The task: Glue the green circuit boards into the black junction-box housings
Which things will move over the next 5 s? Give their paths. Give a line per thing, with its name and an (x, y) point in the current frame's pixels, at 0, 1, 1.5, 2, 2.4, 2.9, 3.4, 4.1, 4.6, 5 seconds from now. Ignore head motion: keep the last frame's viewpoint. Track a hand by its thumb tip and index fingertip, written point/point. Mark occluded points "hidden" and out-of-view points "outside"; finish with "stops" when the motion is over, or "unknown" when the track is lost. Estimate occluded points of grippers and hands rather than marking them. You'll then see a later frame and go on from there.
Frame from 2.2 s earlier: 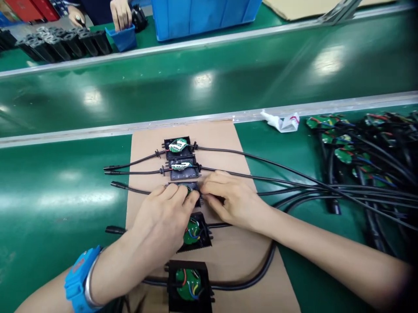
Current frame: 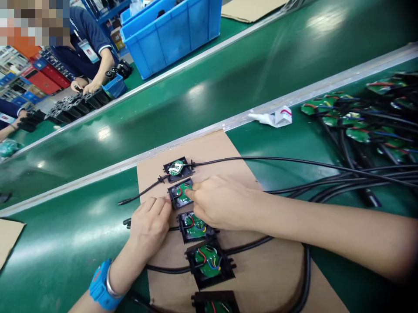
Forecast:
green circuit board with black cables: (183, 193) (188, 195) (186, 193) (190, 189) (190, 195) (186, 197) stops
left hand: (166, 205)/(171, 205) (179, 212)/(190, 204) (178, 211)/(191, 204) (180, 209)/(193, 201) (175, 211)/(194, 193) (163, 184)/(165, 175) (162, 171)/(164, 166) (164, 177)/(168, 168) (162, 176)/(167, 174) (161, 184)/(167, 183)
right hand: (197, 203)/(193, 199) (208, 205)/(194, 196) (201, 192)/(204, 199) (204, 191)/(201, 195) (201, 186)/(199, 192) (200, 168)/(196, 164) (186, 166)/(191, 171) (184, 170)/(183, 173) (189, 177)/(183, 176) (189, 178)/(189, 179)

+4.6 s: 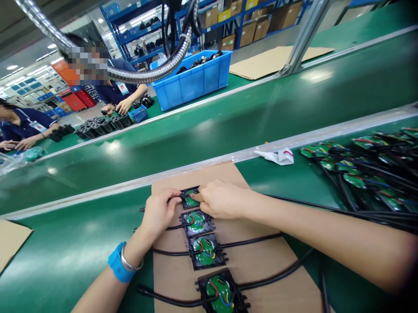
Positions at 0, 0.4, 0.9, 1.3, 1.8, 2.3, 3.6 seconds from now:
green circuit board with black cables: (191, 199) (191, 198) (194, 199) (194, 199) (194, 198) (197, 200) (187, 207)
left hand: (176, 198)/(180, 196) (174, 205)/(179, 205) (189, 206)/(193, 201) (187, 209)/(195, 208) (187, 208)/(196, 203) (187, 211)/(200, 198) (185, 262)/(188, 263)
right hand: (202, 202)/(195, 200) (202, 203)/(200, 203) (216, 204)/(201, 196) (210, 200)/(216, 208) (209, 196)/(210, 202) (207, 195)/(208, 199) (194, 287)/(198, 267)

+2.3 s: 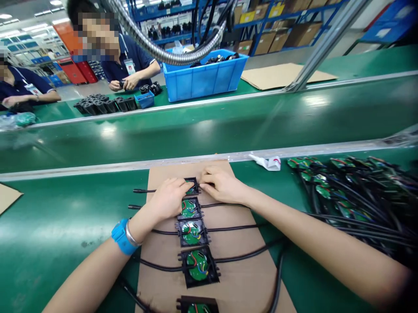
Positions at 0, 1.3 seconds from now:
green circuit board with black cables: (191, 187) (183, 190)
left hand: (181, 195)/(194, 186) (174, 236)/(176, 236)
right hand: (201, 184)/(201, 188) (180, 253)/(184, 240)

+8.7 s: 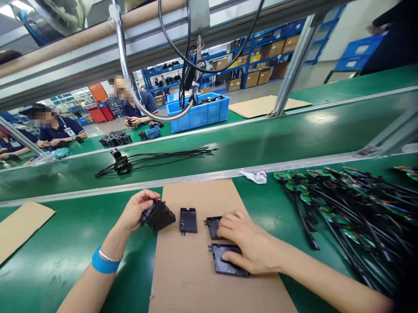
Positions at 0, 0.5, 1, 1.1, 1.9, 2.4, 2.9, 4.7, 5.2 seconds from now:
black junction-box housing: (229, 260) (228, 264) (229, 270) (223, 261) hidden hidden hidden (222, 307) (222, 307)
black junction-box housing: (217, 228) (219, 233) (216, 242) (210, 235) hidden hidden hidden hidden hidden
black junction-box housing: (188, 221) (204, 204) (208, 220) (202, 216) hidden hidden hidden hidden hidden
black junction-box housing: (162, 217) (186, 195) (192, 197) (192, 197) (197, 209) (202, 208) hidden hidden hidden
black junction-box housing: (152, 213) (171, 194) (184, 181) (187, 186) (191, 196) (197, 197) (194, 199) stops
green circuit board with black cables: hidden hidden hidden hidden hidden hidden hidden (214, 185) (197, 226)
green circuit board with black cables: hidden hidden hidden hidden hidden hidden hidden (200, 196) (177, 234)
green circuit board with black cables: hidden hidden hidden hidden hidden hidden hidden (184, 211) (154, 248)
green circuit board with black cables: hidden hidden hidden hidden hidden hidden hidden (164, 213) (147, 228)
left hand: (155, 201)/(154, 199) (182, 185)/(191, 186) (187, 171)/(187, 167) (189, 175)/(188, 170) (192, 194)/(193, 190) (195, 186)/(193, 186) unknown
right hand: (223, 254)/(224, 242) (205, 209)/(207, 212) (226, 259)/(211, 229) (223, 253)/(206, 224) (223, 254)/(215, 238) outside unknown

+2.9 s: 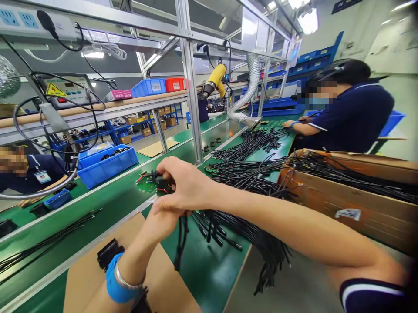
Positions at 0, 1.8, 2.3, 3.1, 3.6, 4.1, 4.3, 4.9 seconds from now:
green circuit board with black cables: hidden (97, 227) (57, 269) (125, 265) (107, 246) (110, 253) (111, 250) (108, 253)
green circuit board with black cables: hidden (80, 245) (27, 292) (122, 288) (122, 288) (122, 288) (122, 288) (125, 290)
green circuit board with black cables: hidden (57, 269) outside outside stops
green circuit board with black cables: hidden (38, 296) outside hidden hidden hidden hidden hidden
left hand: (192, 205)/(192, 199) (49, 302)/(93, 261) outside/(94, 299) outside (64, 289)/(68, 301) (71, 294)/(72, 306) (71, 290)/(70, 302) outside
right hand: (156, 204)/(160, 174) (109, 221)/(109, 220) unknown

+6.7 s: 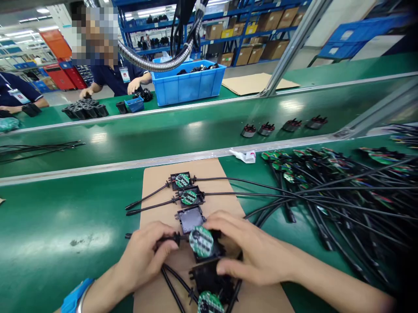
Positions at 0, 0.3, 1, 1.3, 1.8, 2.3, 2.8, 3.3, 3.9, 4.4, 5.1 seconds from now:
green circuit board with black cables: (201, 242) (191, 222) (196, 217) stops
green circuit board with black cables: (210, 303) (210, 303) outside outside (207, 250) (198, 244) stops
green circuit board with black cables: hidden hidden hidden hidden outside outside outside (199, 278) (197, 279) (193, 275) (193, 287)
left hand: (173, 242)/(176, 240) (171, 224)/(169, 229) outside/(198, 284) (198, 312)/(195, 276) (184, 250)/(179, 254) (173, 245)/(173, 243) (180, 305)/(187, 307) (163, 282)/(165, 286) (157, 284)/(160, 288) (149, 287)/(157, 289) (153, 269)/(154, 271)
right hand: (218, 267)/(204, 235) (217, 212)/(215, 218) outside outside/(227, 307) (231, 234)/(234, 239) (228, 234)/(230, 239) (255, 287)/(259, 300) (244, 264)/(254, 278) (240, 266)/(249, 281) (237, 269)/(241, 282) (239, 266)/(244, 271)

